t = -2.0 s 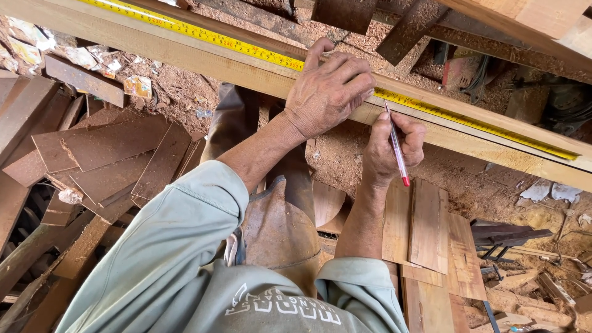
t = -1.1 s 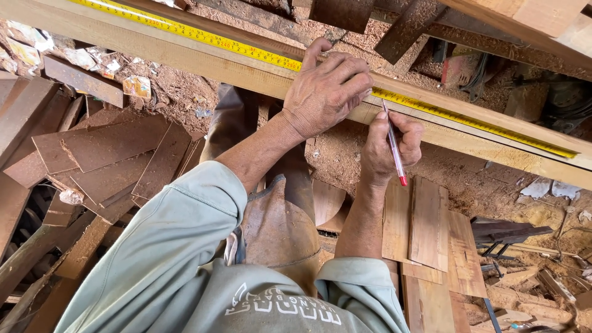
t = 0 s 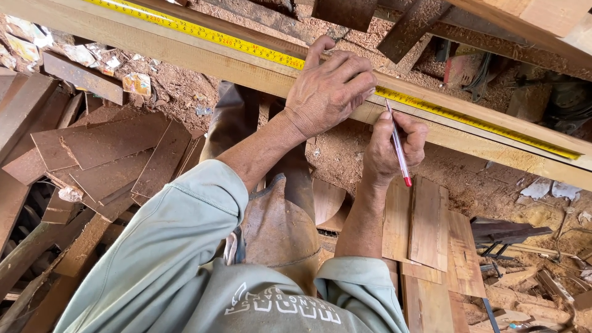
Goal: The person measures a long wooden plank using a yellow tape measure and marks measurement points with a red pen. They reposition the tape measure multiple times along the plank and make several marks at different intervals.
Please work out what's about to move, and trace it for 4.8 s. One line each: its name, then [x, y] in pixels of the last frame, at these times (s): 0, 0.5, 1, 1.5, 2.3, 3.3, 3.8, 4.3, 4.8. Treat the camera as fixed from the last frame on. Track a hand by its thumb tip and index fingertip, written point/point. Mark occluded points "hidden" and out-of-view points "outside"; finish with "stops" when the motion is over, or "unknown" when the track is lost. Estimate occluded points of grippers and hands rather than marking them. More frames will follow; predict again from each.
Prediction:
yellow tape measure: [289, 60] [289, 61] [290, 61] [290, 61] [276, 58] [283, 60] stops
left hand: [372, 80]/[369, 83] [372, 80]/[368, 84] [372, 82]/[368, 85] [371, 84]/[369, 85] [356, 91]/[365, 84] [370, 93]/[367, 83] [368, 92]/[363, 84] stops
right hand: [390, 115]/[395, 121] [390, 115]/[394, 121] [389, 115]/[394, 121] [390, 116]/[395, 122] [382, 122]/[383, 120] [385, 113]/[388, 116] stops

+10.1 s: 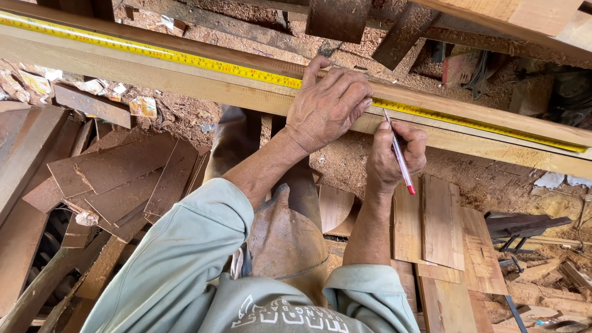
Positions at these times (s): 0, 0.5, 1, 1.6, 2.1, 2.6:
yellow tape measure: [289, 81] [289, 81] [288, 81] [286, 83] [297, 46] hidden
red pen: [399, 153] [400, 152] [401, 152] [460, 164] [480, 179] [484, 122]
left hand: [373, 96]/[367, 92] [373, 96]/[367, 92] [372, 96]/[366, 93] [369, 97]/[363, 95] [410, 53]/[402, 52] outside
right hand: [389, 124]/[395, 131] [390, 125]/[395, 131] [390, 125]/[394, 129] [472, 143]/[478, 136] [493, 154]/[513, 151] [505, 90]/[512, 86]

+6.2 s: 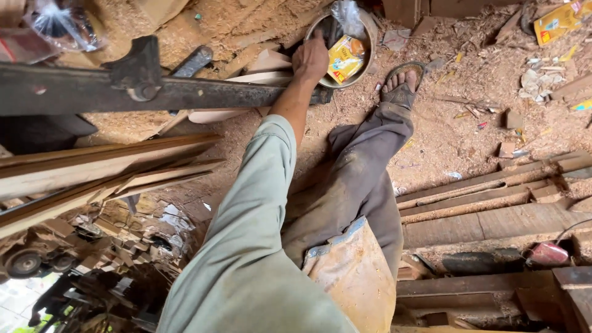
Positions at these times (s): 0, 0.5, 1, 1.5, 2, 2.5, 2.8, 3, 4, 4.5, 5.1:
red pen: hidden hidden outside [368, 121] hidden hidden hidden hidden hidden hidden hidden
black pen: hidden hidden [309, 66] [313, 93] [375, 224] outside outside outside outside outside outside
left hand: [318, 42]/[317, 41] [316, 42]/[315, 45] [310, 75]/[309, 84] [311, 119]/[311, 128] [369, 188]/[356, 187] outside outside outside outside outside outside

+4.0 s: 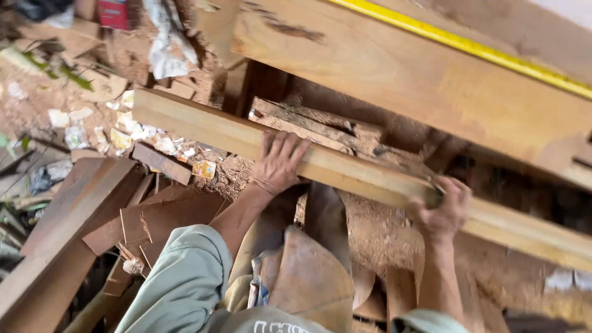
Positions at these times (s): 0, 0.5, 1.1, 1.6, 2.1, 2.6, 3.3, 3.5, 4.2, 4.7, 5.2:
yellow tape measure: [467, 46] [467, 46] [328, 108] [297, 144] [306, 148] [312, 149] stops
black pen: [438, 188] [415, 175] [381, 155] [385, 186] [397, 188] [410, 190] [404, 188] [398, 188] stops
long wooden plank: [361, 176] [371, 172] [346, 172] stops
left hand: [312, 171]/[310, 141] [296, 158]/[309, 135] [247, 170]/[230, 147] [150, 103]/[131, 88] [154, 104]/[137, 90] [158, 106]/[145, 92] [147, 105]/[141, 96] [148, 106]/[141, 96] [143, 107]/[140, 97] [143, 106]/[141, 97] [151, 105]/[143, 96]

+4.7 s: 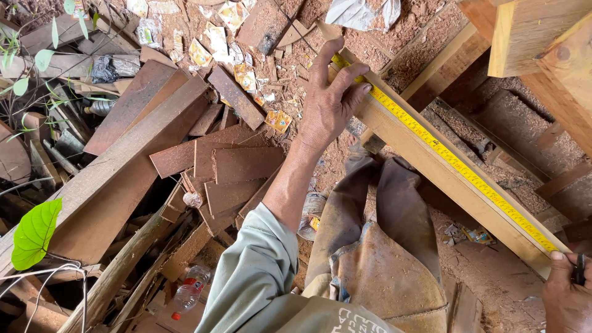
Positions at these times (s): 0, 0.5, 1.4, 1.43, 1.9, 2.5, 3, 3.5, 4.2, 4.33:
yellow tape measure: [472, 177] [472, 179] [527, 231] [529, 233] [544, 247] [565, 261] [563, 256] [570, 263] stops
black pen: [579, 269] [573, 269] outside outside outside outside outside outside outside outside
right hand: [558, 253]/[565, 257] [553, 250]/[566, 257] outside outside outside outside outside outside outside outside

